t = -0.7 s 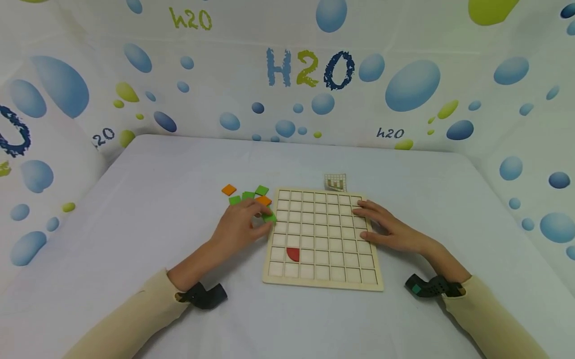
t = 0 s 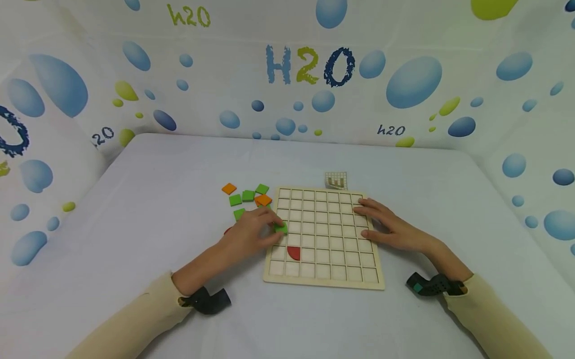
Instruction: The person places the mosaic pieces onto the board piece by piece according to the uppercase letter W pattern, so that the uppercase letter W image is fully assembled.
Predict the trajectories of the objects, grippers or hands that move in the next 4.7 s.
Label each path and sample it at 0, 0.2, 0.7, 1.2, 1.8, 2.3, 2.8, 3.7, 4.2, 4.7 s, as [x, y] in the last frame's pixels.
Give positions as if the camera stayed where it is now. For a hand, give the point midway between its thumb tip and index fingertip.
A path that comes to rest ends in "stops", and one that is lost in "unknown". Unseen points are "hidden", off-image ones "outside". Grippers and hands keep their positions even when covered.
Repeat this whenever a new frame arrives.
green square mosaic piece: [281, 229] [282, 231] [286, 237] [291, 238] stops
left hand: [275, 231] [276, 233] [280, 241] [282, 242] [285, 243] [284, 240] [282, 231] [264, 212] [255, 217] [244, 222]

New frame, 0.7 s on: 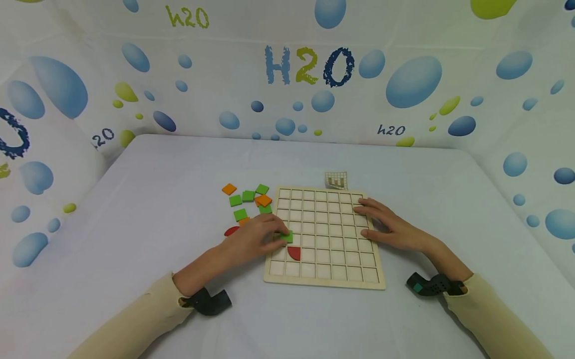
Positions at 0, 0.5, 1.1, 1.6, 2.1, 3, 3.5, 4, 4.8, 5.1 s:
left hand: [280, 241] [282, 243] [284, 243] [284, 241] [282, 231] [264, 213] [255, 218] [244, 223] [244, 228] [249, 231]

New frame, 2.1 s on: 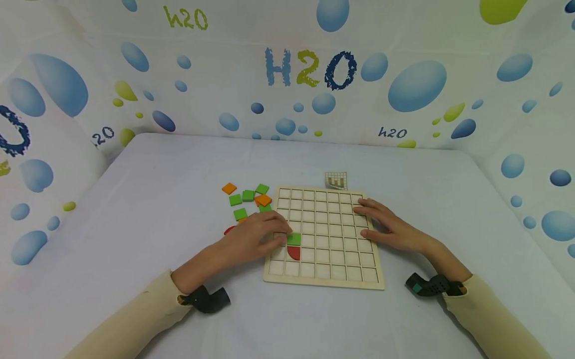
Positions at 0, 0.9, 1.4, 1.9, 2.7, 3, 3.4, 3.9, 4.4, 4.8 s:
orange square mosaic piece: [243, 220] [243, 220] [243, 220] [245, 223] [246, 228] [250, 231] [255, 233] [261, 234] [270, 231] [277, 229]
left hand: [280, 237] [263, 218] [254, 221] [243, 226] [243, 231] [247, 235] [252, 237] [258, 237] [268, 234] [275, 232]

